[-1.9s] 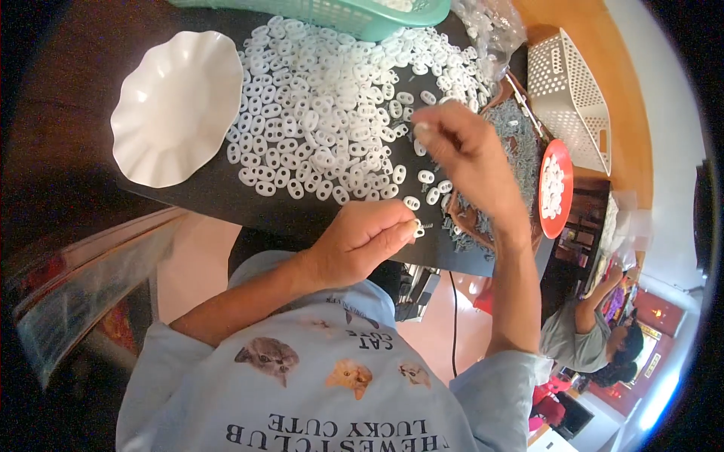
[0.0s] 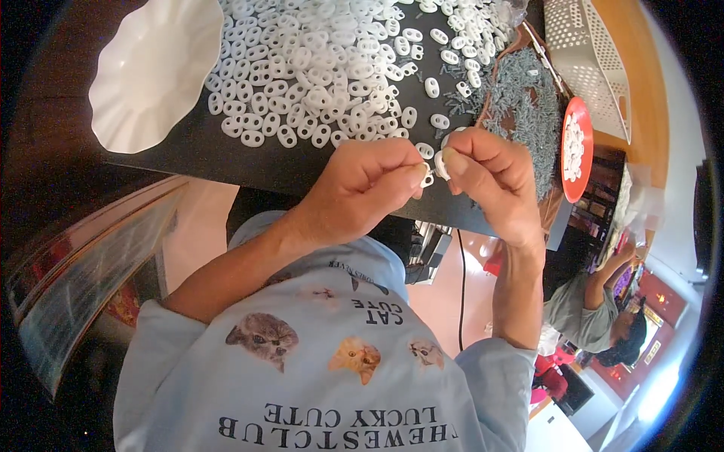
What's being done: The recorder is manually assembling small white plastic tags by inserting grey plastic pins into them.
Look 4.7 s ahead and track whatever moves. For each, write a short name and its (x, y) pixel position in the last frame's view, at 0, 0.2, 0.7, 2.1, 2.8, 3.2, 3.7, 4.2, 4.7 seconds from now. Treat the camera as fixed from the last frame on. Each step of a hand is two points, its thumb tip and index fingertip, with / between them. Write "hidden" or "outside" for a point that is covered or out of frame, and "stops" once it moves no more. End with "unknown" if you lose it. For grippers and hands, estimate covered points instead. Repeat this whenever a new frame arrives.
white oval two-hole plastic shell: (441, 165) (442, 162) (441, 161) (438, 183) (433, 190) (431, 195) (431, 190) (430, 191) (424, 193)
right hand: (449, 161)/(445, 170) (449, 158)/(445, 167) (445, 156)/(448, 169) (432, 191)/(439, 161) (422, 201)/(437, 176) (419, 210)/(439, 181) (415, 210)/(439, 177) (412, 202)/(434, 180) (408, 201)/(427, 180)

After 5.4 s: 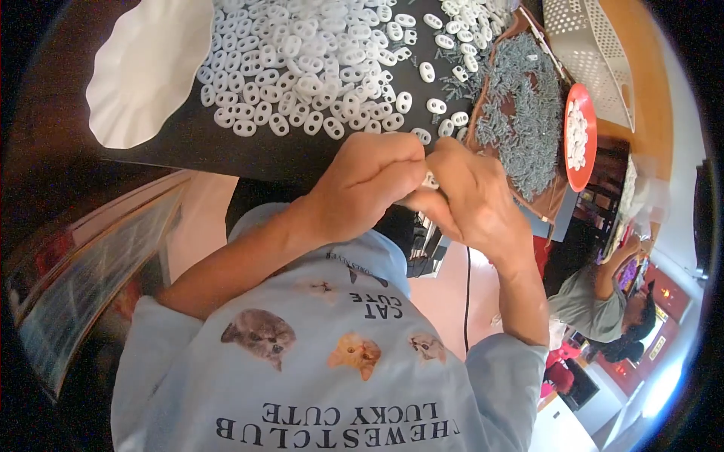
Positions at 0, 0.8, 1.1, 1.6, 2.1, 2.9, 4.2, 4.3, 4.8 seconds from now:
left hand: (417, 169)/(402, 186) (414, 172)/(395, 188) (421, 172)/(398, 189) (427, 175)/(395, 186) (430, 181)/(395, 189) (431, 182)/(398, 188) (418, 186)/(420, 175) (419, 178)/(423, 163) (425, 161)/(424, 147)
right hand: (408, 198)/(431, 166) (576, 145)/(572, 148) (557, 118)/(558, 109) (456, 52)/(450, 36) (440, 21)/(423, 4) (433, 31)/(427, 20) (433, 43)/(444, 49) (437, 57)/(446, 64) (444, 157)/(436, 175)

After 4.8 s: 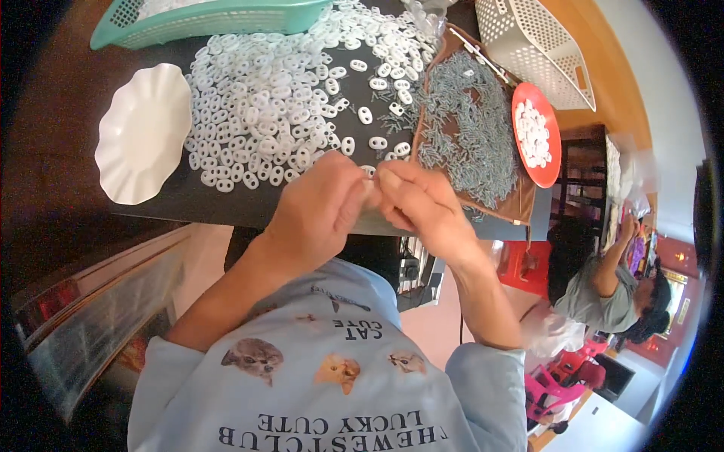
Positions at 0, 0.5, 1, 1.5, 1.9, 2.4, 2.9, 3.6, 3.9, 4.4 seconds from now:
small white plastic insert: (370, 181) (383, 207) (382, 202) (377, 185) (378, 186) (359, 130) (355, 134) (351, 148) (361, 170) (360, 175)
small grey spring pin: hidden hidden hidden hidden hidden hidden hidden hidden (381, 157) (365, 162)
left hand: (366, 192)/(361, 181) (378, 200)/(375, 212) (375, 204)/(378, 214) (370, 183)/(384, 184) (369, 182)/(384, 181) (341, 127)/(358, 129) (340, 133)/(356, 139) (340, 145)/(360, 147) (351, 169)/(364, 178) (350, 176)/(365, 185)
right hand: (379, 186)/(377, 202) (404, 205)/(409, 204) (458, 119)/(464, 118) (463, 145)/(466, 142) (397, 173)/(404, 168) (397, 152)/(391, 142) (396, 161)/(380, 148) (387, 169)/(380, 165) (385, 158)/(394, 163) (372, 166)/(381, 171)

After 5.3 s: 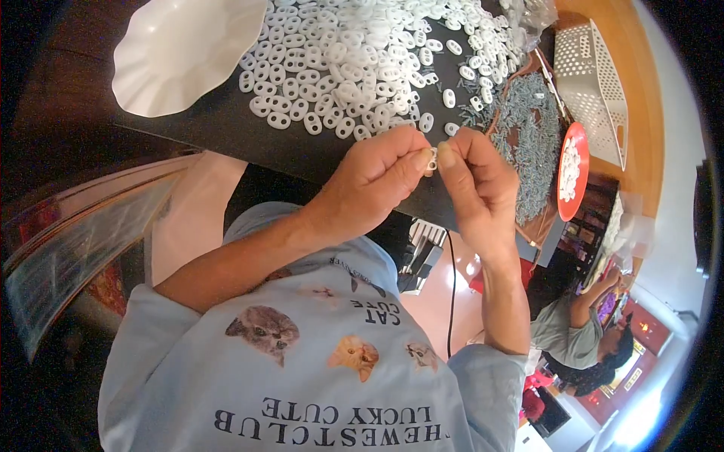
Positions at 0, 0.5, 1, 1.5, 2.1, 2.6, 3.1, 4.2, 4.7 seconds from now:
small white plastic insert: (431, 160) (429, 168) (430, 170) (437, 172) (438, 165) (437, 167) (434, 166) (428, 167) (432, 186)
small grey spring pin: hidden hidden hidden (447, 170) (449, 165) (448, 164) (445, 164) (437, 165) (441, 185)
white oval two-hole plastic shell: hidden hidden hidden hidden hidden hidden hidden (451, 171) (453, 187)
left hand: (425, 158)/(423, 176) (425, 163)/(421, 184) (427, 167)/(420, 185) (430, 168)/(428, 182) (430, 167)/(429, 178) (429, 165)/(429, 178) (428, 166)/(425, 178) (417, 158)/(418, 175) (427, 181)/(426, 195)
right hand: (443, 153)/(444, 168) (440, 162)/(441, 178) (440, 164)/(444, 170) (465, 150)/(463, 152) (455, 105)/(463, 94) (454, 104)/(459, 93) (449, 101)/(460, 93) (464, 156)/(449, 165) (456, 180)/(456, 184)

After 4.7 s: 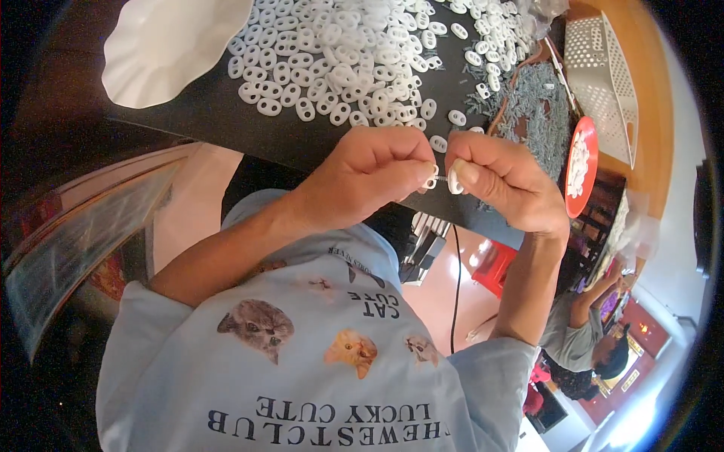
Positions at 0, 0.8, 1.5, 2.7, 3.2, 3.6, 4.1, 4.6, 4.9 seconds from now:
white oval two-hole plastic shell: (455, 180) (452, 176) (441, 168) (448, 174) (447, 178) (448, 179) (443, 182) (435, 190) (435, 192)
left hand: (427, 172)/(425, 188) (429, 171)/(428, 185) (430, 163)/(424, 181) (444, 156)/(440, 170) (445, 163)/(439, 176) (445, 166)/(438, 178) (439, 166)/(432, 182) (425, 176)/(412, 187) (420, 179)/(414, 191)
right hand: (458, 172)/(458, 176) (453, 168)/(459, 172) (444, 158)/(446, 167) (431, 188)/(450, 153) (434, 190)/(451, 157) (437, 189)/(450, 160) (430, 189)/(449, 165) (410, 198)/(440, 185) (414, 199)/(434, 178)

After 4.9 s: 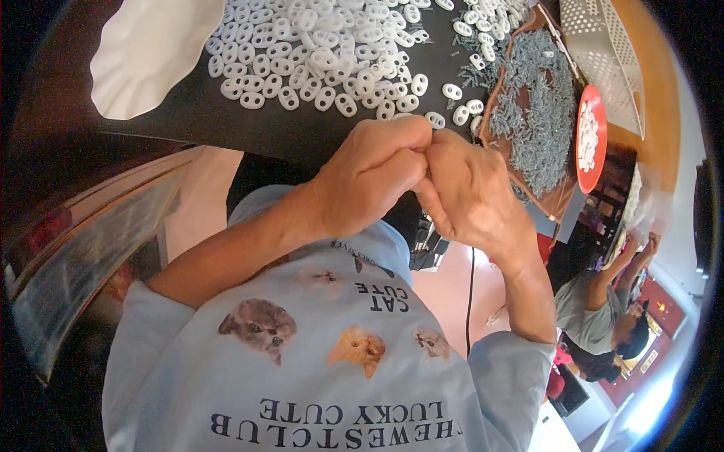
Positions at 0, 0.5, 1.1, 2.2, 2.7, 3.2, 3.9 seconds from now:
left hand: (414, 159)/(410, 173) (425, 159)/(411, 176) (398, 301)/(394, 286) (255, 203)/(267, 204) (238, 211)/(251, 215) (242, 194)/(255, 199) (225, 184)/(231, 180)
right hand: (411, 182)/(431, 157) (443, 177)/(445, 166) (604, 163)/(593, 168) (421, 257)/(419, 255) (407, 247)/(410, 243) (405, 267)/(406, 262) (410, 241)/(406, 233)

